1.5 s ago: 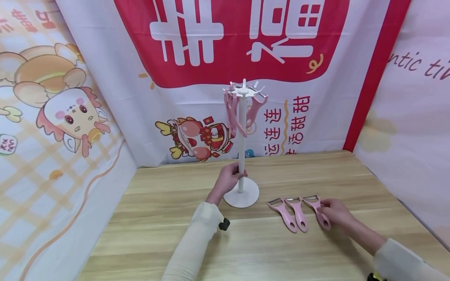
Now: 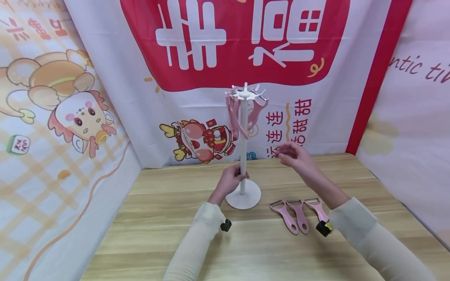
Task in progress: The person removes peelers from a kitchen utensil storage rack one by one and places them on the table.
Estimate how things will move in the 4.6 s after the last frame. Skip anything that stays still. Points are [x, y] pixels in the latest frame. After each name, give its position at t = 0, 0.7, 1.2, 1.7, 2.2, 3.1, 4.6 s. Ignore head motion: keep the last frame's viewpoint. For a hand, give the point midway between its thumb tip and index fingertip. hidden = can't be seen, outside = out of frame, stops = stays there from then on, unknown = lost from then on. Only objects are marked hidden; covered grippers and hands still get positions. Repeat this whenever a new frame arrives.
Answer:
pink peeler: [257, 111] [257, 111] [257, 111] [257, 111] [258, 110] [264, 99] [282, 124]
right hand: [274, 151] [262, 126] [255, 112] [251, 111] [252, 109] [257, 101] [276, 127]

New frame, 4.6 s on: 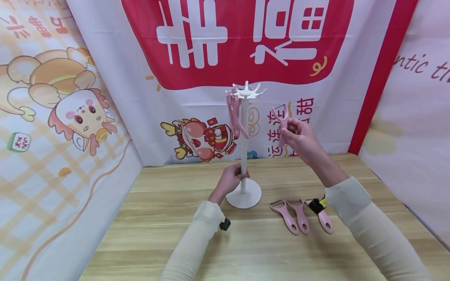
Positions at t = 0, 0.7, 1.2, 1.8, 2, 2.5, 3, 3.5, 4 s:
pink peeler: [283, 123] [292, 138] [297, 147] [304, 158] [307, 161] [312, 170] [317, 177] [325, 185] [331, 193]
right hand: [277, 126] [285, 140] [290, 149] [298, 158] [301, 161] [306, 169] [312, 175] [319, 183] [325, 192]

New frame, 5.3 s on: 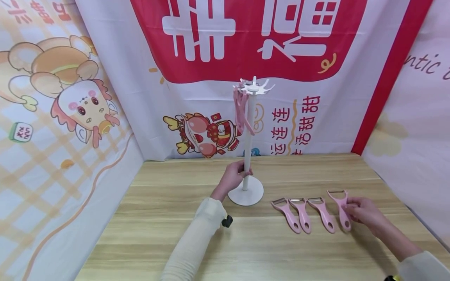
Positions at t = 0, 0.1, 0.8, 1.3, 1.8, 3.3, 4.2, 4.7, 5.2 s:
left hand: [247, 171] [247, 170] [247, 170] [247, 170] [247, 170] [238, 174] [230, 177] [236, 166] [238, 142]
right hand: [340, 204] [340, 205] [340, 209] [341, 203] [323, 186] [248, 163] [240, 165] stops

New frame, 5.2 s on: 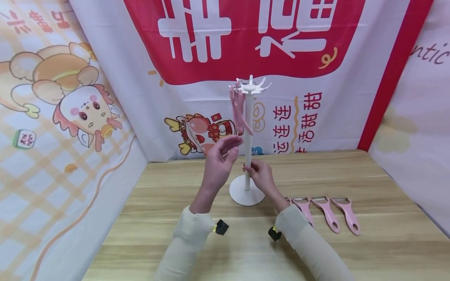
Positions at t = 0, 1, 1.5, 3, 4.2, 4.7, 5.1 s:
pink peeler: [240, 112] [239, 113] [240, 114] [223, 134] [207, 184] [206, 194] [206, 202]
left hand: [235, 142] [241, 112] [242, 112] [226, 137] [206, 185] [204, 195] [203, 203]

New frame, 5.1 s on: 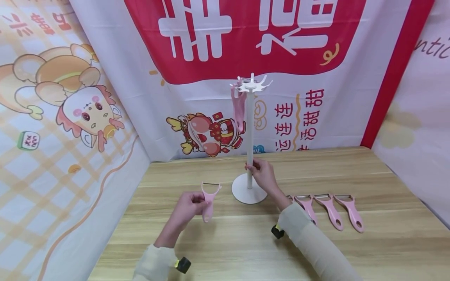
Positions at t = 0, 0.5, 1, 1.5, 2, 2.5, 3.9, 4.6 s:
pink peeler: [209, 201] [210, 212] [209, 215] stops
left hand: [205, 202] [206, 212] [206, 216] [204, 214] [202, 199] [212, 175] [232, 113] [231, 109]

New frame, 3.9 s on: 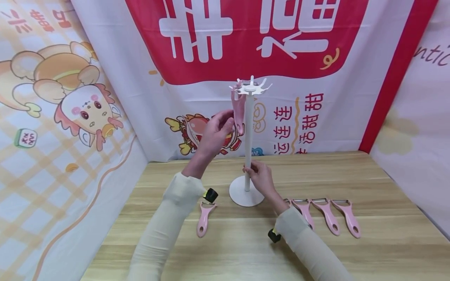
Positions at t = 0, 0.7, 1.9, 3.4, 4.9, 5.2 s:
pink peeler: [237, 111] [234, 112] [223, 107] [212, 127] [199, 166] [196, 174]
left hand: [231, 115] [231, 111] [221, 107] [213, 133] [198, 171] [196, 178]

